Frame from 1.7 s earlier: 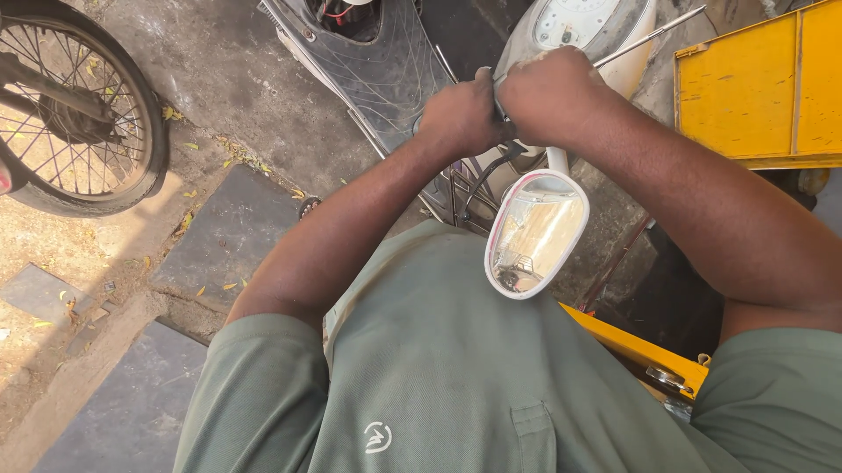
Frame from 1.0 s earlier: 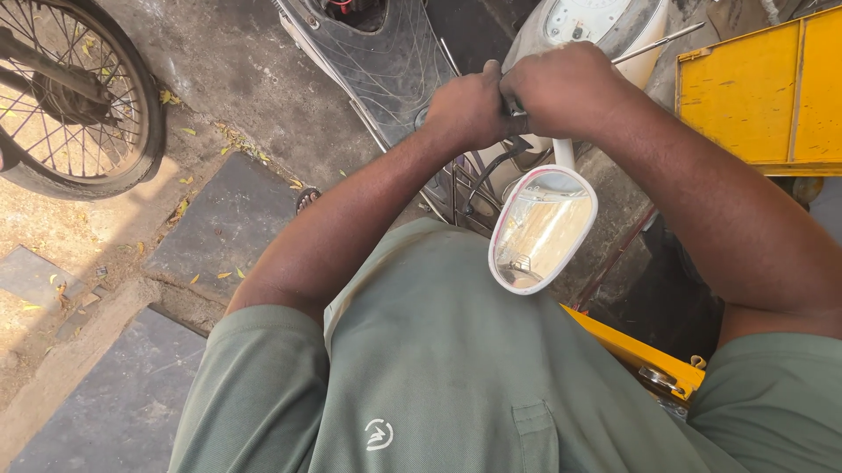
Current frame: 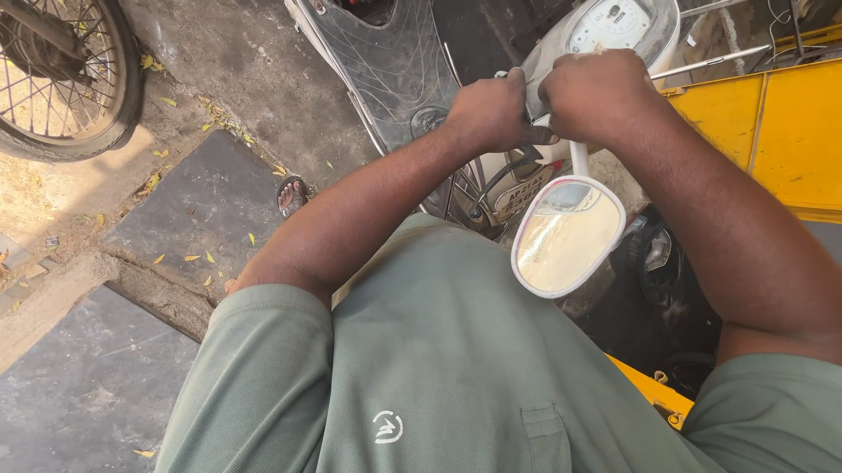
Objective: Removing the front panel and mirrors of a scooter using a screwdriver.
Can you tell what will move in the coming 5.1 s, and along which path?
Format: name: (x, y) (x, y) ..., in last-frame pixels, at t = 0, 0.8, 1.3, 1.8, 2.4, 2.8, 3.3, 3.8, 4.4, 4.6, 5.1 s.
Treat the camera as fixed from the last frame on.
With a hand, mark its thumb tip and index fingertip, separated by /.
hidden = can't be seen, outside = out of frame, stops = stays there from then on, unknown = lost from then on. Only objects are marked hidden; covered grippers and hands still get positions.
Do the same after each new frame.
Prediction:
green-handled screwdriver: (655, 76) (660, 102) (624, 112) (686, 73) (642, 102) (624, 103) (617, 95) (617, 98) (620, 98) (616, 97) (634, 92)
left hand: (552, 145)/(506, 91) (552, 145)/(507, 94) (552, 142)/(506, 91) (551, 140)/(504, 92) (552, 140)/(507, 78) (552, 141)/(506, 68) (551, 139)/(505, 69) (548, 138)/(505, 75) (549, 140)/(505, 69) (550, 140)/(505, 65) (551, 136)/(504, 73)
right hand: (565, 127)/(560, 107) (554, 121)/(563, 109) (551, 118)/(555, 104) (668, 78)/(668, 55) (641, 92)/(674, 84) (612, 94)/(642, 90) (609, 94)/(627, 78) (595, 101)/(639, 72) (591, 100)/(641, 58) (614, 95)/(644, 67) (616, 82)/(658, 44)

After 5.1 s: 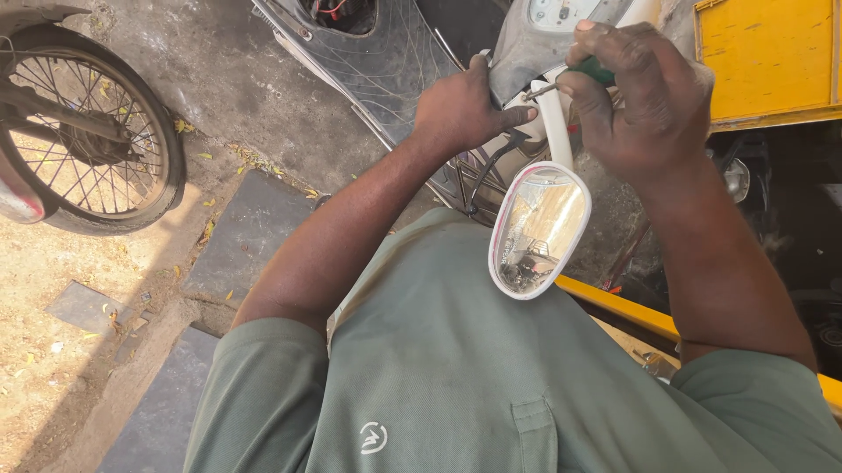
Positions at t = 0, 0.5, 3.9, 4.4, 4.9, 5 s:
green-handled screwdriver: (574, 76) (580, 67) hidden (562, 45) hidden hidden
left hand: (535, 119)/(477, 65) (535, 119)/(479, 87) (522, 117)/(480, 74) (517, 120)/(476, 84) (516, 118)/(477, 73) (516, 121)/(479, 66)

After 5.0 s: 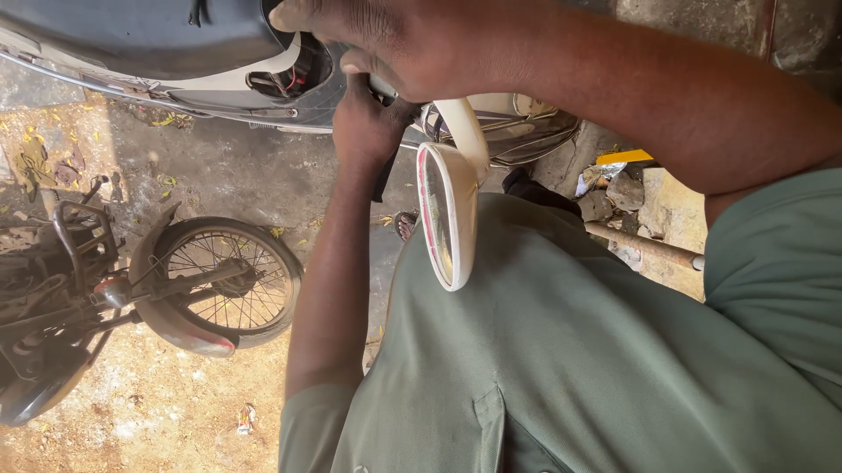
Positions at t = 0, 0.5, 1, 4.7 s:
right hand: (353, 65)/(301, 14) (346, 67)/(300, 19) (370, 71)/(361, 52) (387, 40)/(394, 19)

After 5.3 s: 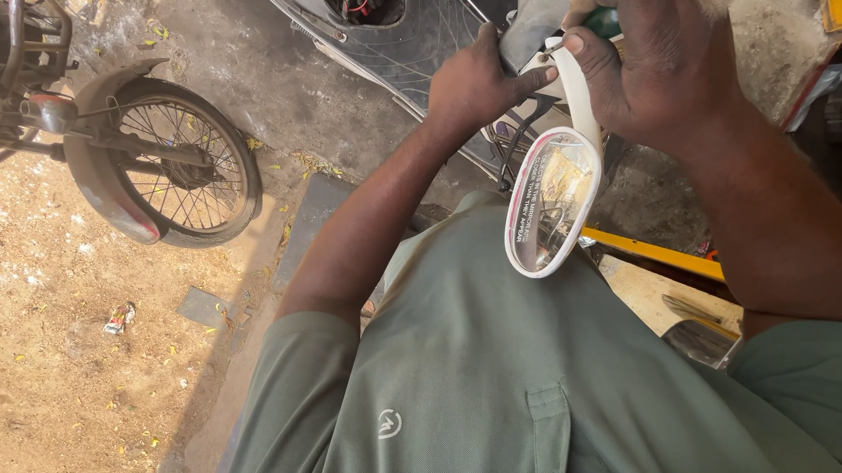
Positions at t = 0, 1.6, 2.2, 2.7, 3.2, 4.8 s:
green-handled screwdriver: (588, 26) (587, 27) (562, 42) (564, 32) (567, 22) hidden
right hand: (579, 34)/(593, 17) (625, 30)/outside (585, 52)/(578, 33) unknown

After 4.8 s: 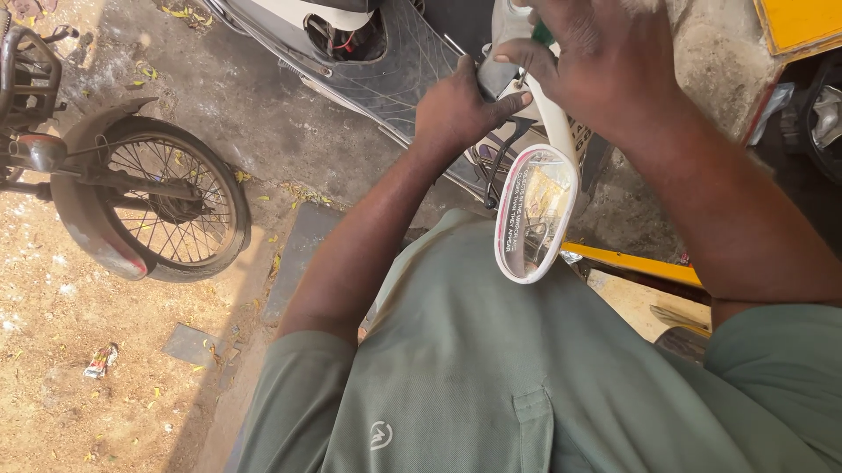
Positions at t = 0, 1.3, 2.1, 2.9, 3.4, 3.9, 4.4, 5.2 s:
green-handled screwdriver: hidden (543, 47) (555, 34) (532, 47) (539, 48) (547, 49) (554, 51) hidden
left hand: (530, 102)/(474, 73) (529, 101)/(477, 75) (529, 100)/(476, 81) (524, 101)/(471, 87) (522, 99)/(472, 86) (512, 105)/(471, 75) stops

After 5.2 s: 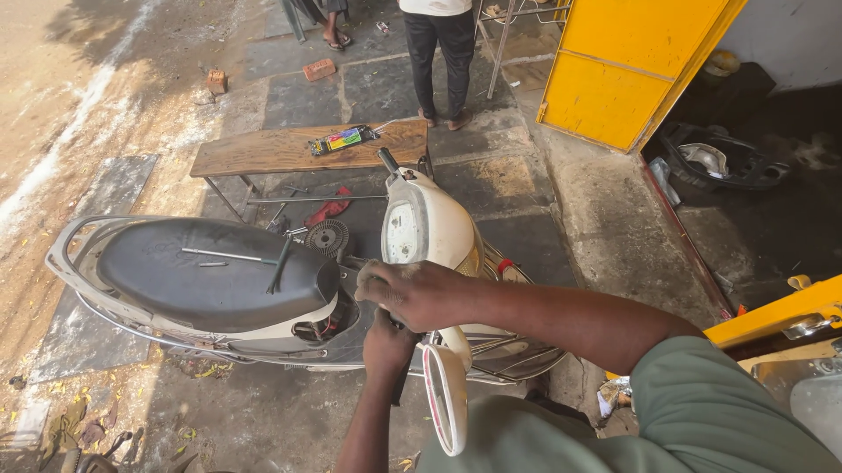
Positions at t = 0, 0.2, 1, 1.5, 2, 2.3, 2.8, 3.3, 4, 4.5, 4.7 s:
right hand: (391, 310)/(363, 292) (386, 313)/(370, 286) (388, 309)/(368, 287) (391, 305)/(374, 280) (399, 300)/(388, 273) (396, 302)/(385, 270) (392, 303)/(381, 274) (376, 301)/(361, 284) (385, 306)/(363, 284) stops

